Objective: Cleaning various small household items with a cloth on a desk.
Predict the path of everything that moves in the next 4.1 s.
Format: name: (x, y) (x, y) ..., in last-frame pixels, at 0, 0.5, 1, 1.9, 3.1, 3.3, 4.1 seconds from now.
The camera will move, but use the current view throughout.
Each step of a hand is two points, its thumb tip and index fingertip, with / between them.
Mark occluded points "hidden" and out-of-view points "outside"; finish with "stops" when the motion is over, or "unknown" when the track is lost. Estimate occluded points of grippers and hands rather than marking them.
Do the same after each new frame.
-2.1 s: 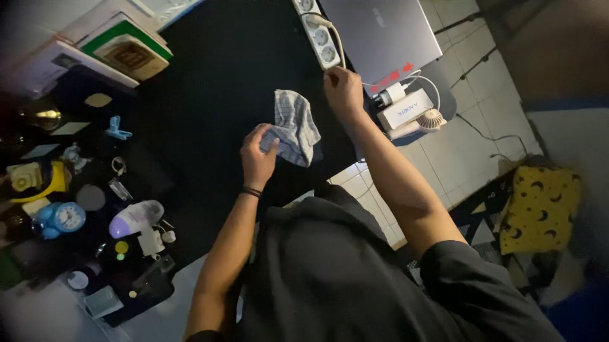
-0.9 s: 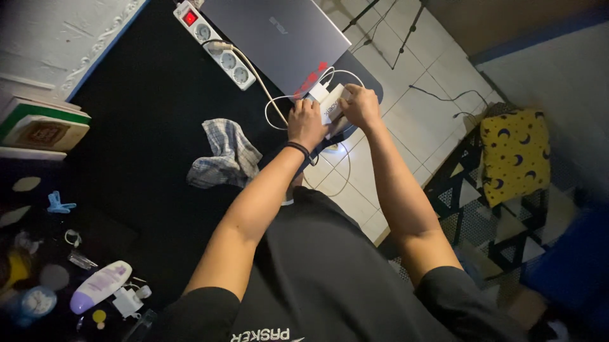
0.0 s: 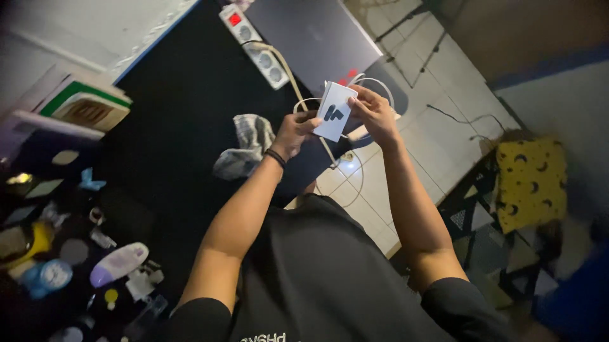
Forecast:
grey checked cloth: (246, 147) (246, 147) (239, 157) (226, 146) (142, 156) (155, 163) (163, 162)
white Anker box: (334, 111) (210, 174) (131, 226) (81, 243) (110, 239) (94, 232) (91, 219)
left hand: (319, 120)/(323, 114) (233, 155)/(246, 140) (185, 189)/(193, 172) (126, 198)/(155, 173) (149, 181)/(171, 164) (147, 179)/(167, 160) (141, 173)/(155, 163)
right hand: (351, 98)/(346, 89) (264, 124)/(248, 112) (229, 139)/(226, 128) (238, 116)/(238, 129) (162, 191)/(135, 163) (156, 181)/(153, 144) (176, 185)/(146, 173)

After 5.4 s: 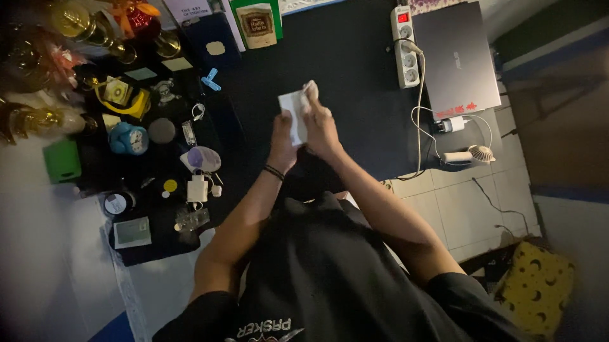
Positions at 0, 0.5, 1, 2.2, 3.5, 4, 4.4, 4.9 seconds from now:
grey checked cloth: (307, 97) (302, 93) (333, 130) (301, 92) (319, 135) (316, 113) (316, 130) (307, 84)
white Anker box: (292, 117) (287, 115) (279, 108) (288, 122) (279, 104) (292, 93) (299, 92) (291, 108)
left hand: (284, 112)/(291, 112) (275, 110)/(296, 106) (265, 103)/(285, 90) (275, 108)/(296, 103) (253, 100)/(273, 88) (291, 101)/(281, 82) (308, 106)/(284, 79) (307, 116)/(293, 90)
right hand: (307, 110)/(311, 89) (301, 105)/(301, 83) (362, 109)/(344, 111) (301, 121)/(298, 98) (342, 131)/(336, 136) (329, 107)/(315, 105) (337, 107)/(318, 101) (313, 126)/(308, 99)

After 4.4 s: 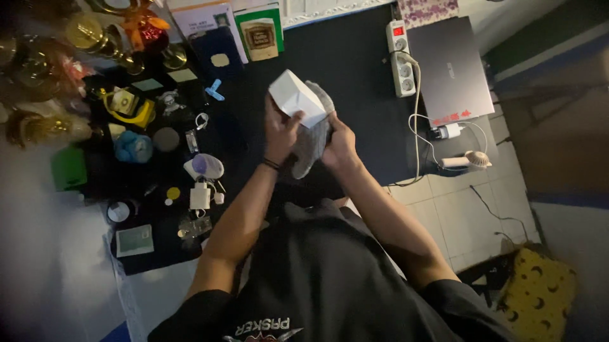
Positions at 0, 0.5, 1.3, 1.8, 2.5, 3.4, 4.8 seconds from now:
grey checked cloth: (313, 136) (304, 91) (322, 107) (324, 135) (317, 96) (294, 107) (280, 100)
white Anker box: (297, 99) (289, 115) (297, 123) (297, 111) (287, 112) (272, 112) (275, 128)
left hand: (305, 112)/(282, 87) (305, 122)/(291, 97) (305, 135)/(296, 108) (304, 123)/(289, 97) (266, 112)/(284, 100) (274, 113)/(271, 103) (273, 126)/(277, 114)
right hand: (333, 113)/(315, 108) (310, 132)/(305, 105) (312, 119)/(304, 97) (347, 122)/(333, 122) (308, 121)/(307, 109) (305, 119)/(295, 123) (290, 123)/(287, 101)

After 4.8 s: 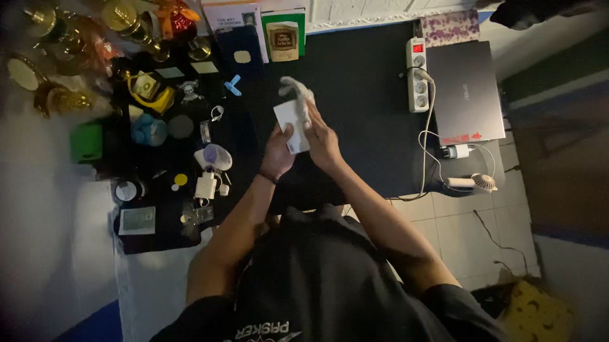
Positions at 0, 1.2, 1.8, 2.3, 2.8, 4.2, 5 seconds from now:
grey checked cloth: (301, 99) (309, 129) (319, 156) (350, 141) stops
white Anker box: (291, 126) (292, 122) (260, 120) (271, 127) (273, 148) (238, 174) (234, 178)
left hand: (289, 124)/(294, 113) (275, 122)/(287, 111) (237, 117)/(255, 103) (251, 129)/(259, 124) (261, 153)/(258, 148) (229, 184)/(239, 191) (267, 161)/(274, 167)
right hand: (307, 123)/(307, 101) (313, 121)/(304, 122) (333, 126)/(328, 131) (304, 118)/(312, 104) (274, 148)/(276, 128) (229, 164)/(229, 153) (285, 138)/(288, 131)

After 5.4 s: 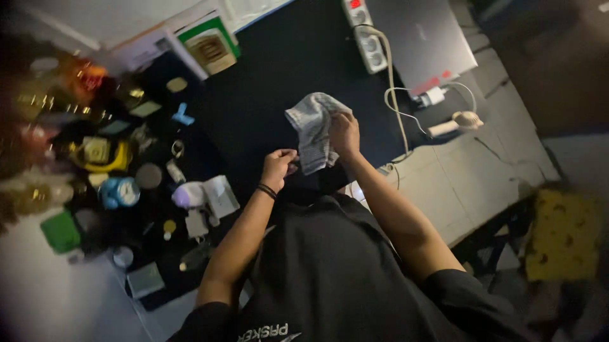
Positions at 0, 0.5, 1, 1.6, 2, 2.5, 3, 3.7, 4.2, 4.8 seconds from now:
grey checked cloth: (316, 128) (328, 121) (342, 120) stops
purple floral pouch: outside outside outside outside outside outside outside (371, 9) (318, 70) (330, 81)
left hand: (294, 151)/(296, 152) (346, 121)/(348, 128) (378, 97)/(380, 101) outside outside outside outside (347, 22)/(342, 19) (310, 82)/(309, 76) (328, 105)/(331, 104)
right hand: (332, 124)/(332, 115) (389, 125)/(394, 118) (417, 104)/(420, 98) outside outside outside outside outside (372, 25)/(363, 21) (372, 43)/(354, 44)

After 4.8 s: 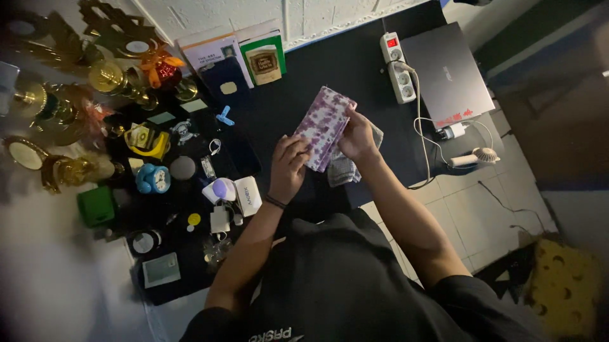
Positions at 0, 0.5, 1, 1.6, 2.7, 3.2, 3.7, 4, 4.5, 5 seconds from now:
grey checked cloth: (346, 165) (346, 165) (331, 148) (343, 125) (305, 108) (347, 98) (306, 113) (300, 105) (291, 107) (309, 115)
purple floral pouch: (324, 128) (317, 143) (284, 142) (270, 144) (319, 162) (326, 138) (315, 158) (311, 151) (311, 151) (301, 144)
left hand: (305, 156)/(307, 156) (293, 144)/(310, 141) (280, 147)/(297, 131) (242, 143)/(275, 128) (301, 129)/(320, 121) (301, 125)/(324, 128) (292, 130)/(307, 117) (286, 121)/(306, 111) (280, 116)/(300, 106) (276, 118)/(296, 112)
right hand: (351, 107)/(337, 106) (334, 109)/(321, 109) (334, 147)/(342, 118) (367, 122)/(362, 121) (320, 140)/(325, 106) (363, 104)/(346, 106) (312, 133)/(321, 106) (316, 131)/(313, 104) (303, 116)/(303, 88) (312, 139)/(318, 118)

